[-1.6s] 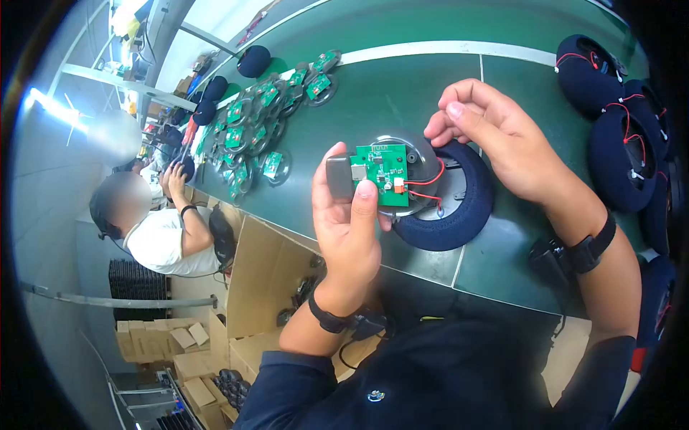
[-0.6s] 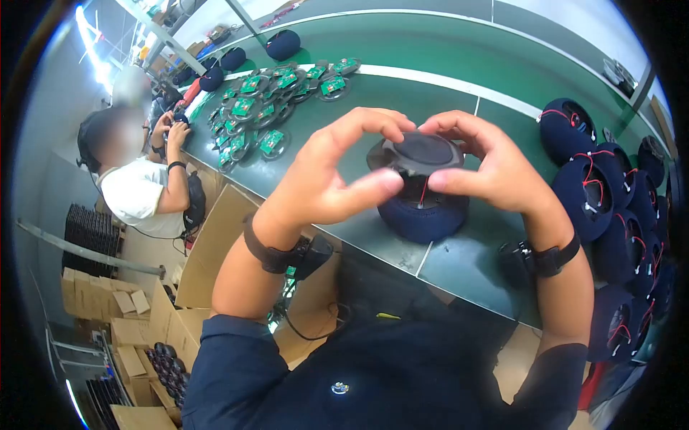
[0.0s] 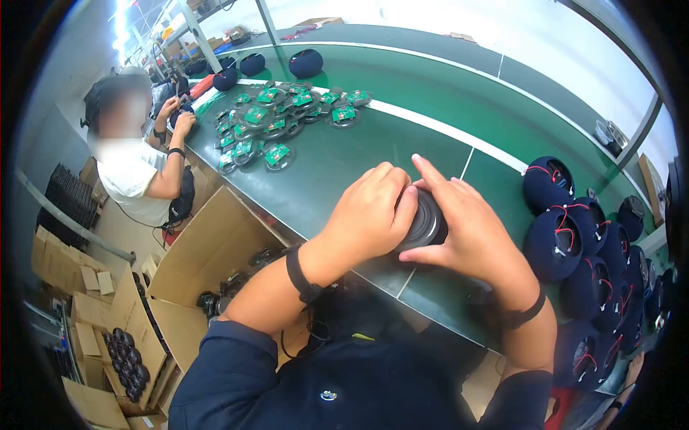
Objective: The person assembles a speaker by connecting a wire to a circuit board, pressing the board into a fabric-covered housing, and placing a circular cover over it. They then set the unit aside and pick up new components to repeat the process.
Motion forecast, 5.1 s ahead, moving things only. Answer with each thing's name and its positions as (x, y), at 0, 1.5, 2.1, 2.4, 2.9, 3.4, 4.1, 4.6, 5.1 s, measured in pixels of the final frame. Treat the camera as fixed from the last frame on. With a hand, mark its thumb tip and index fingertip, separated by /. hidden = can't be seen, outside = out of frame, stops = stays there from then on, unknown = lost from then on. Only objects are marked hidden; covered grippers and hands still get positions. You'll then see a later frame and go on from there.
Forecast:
navy fabric-covered speaker housing: (415, 220) (420, 225) (486, 122) (487, 113) (547, 143) stops
round cover with green circuit board: (418, 218) (435, 221) (494, 105) (495, 98) (555, 130) stops
small grey disc: hidden (428, 110) (450, 114) stops
left hand: (408, 194)/(404, 190) (414, 107)/(413, 103) (395, 70)/(395, 78) (382, 50)/(382, 63) (431, 72)/(429, 93) (548, 254)/(536, 265) (549, 337)/(530, 326) (511, 363)/(528, 361) (496, 339)/(518, 344)
right hand: (413, 255)/(418, 156) (406, 226)/(427, 175) (470, 107)/(492, 93) (468, 82)/(488, 62) (601, 221)/(582, 231) (570, 370)/(576, 353) (568, 395)/(571, 383) (523, 368)/(546, 356) (510, 357)/(532, 352)

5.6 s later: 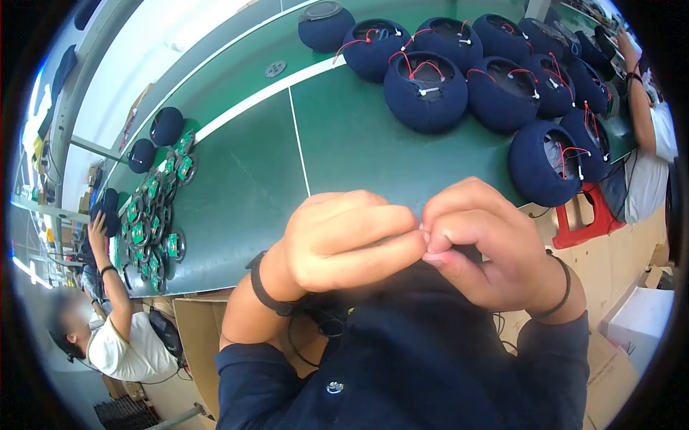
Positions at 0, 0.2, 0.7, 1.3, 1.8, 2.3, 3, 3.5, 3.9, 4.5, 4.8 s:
navy fabric-covered speaker housing: (377, 49) (377, 49) (377, 49) (355, 64) (281, 188) (290, 198) stops
round cover with green circuit board: (174, 245) (174, 245) (174, 245) (174, 245) (174, 245) (174, 245) (175, 240) (188, 236) (205, 221) (236, 208) (242, 205)
left hand: (404, 246)/(418, 240) (402, 252)/(419, 240) (379, 116)/(371, 118) (327, 81)/(329, 67) (237, 199)/(235, 180) (244, 204)/(242, 184) (183, 243)/(172, 244) (183, 238)/(172, 241) (199, 229)/(177, 209) (232, 223)/(197, 197) (238, 218)/(201, 190)
right hand: (425, 256)/(431, 240) (422, 256)/(429, 242) (427, 233)/(430, 223) (401, 200)/(404, 201) (332, 194)/(325, 164) (277, 197)/(281, 174) (264, 180)/(262, 183) (262, 188)/(260, 186) (264, 212)/(263, 206) (276, 207)/(275, 203) (276, 207)/(274, 201)

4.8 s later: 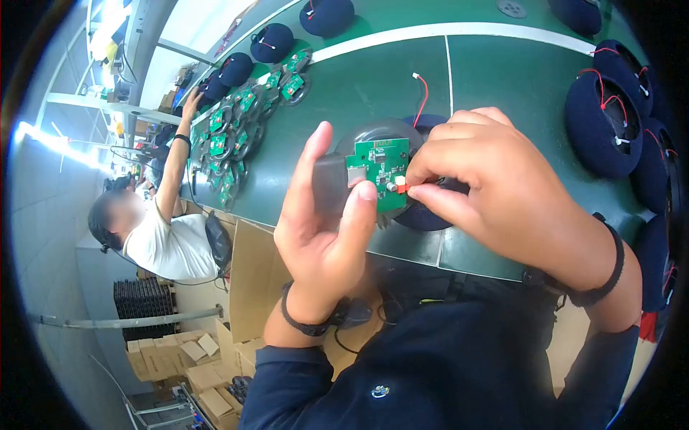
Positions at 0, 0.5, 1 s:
right hand: (424, 192)/(426, 184) (422, 187)/(423, 175) (414, 182)/(426, 176)

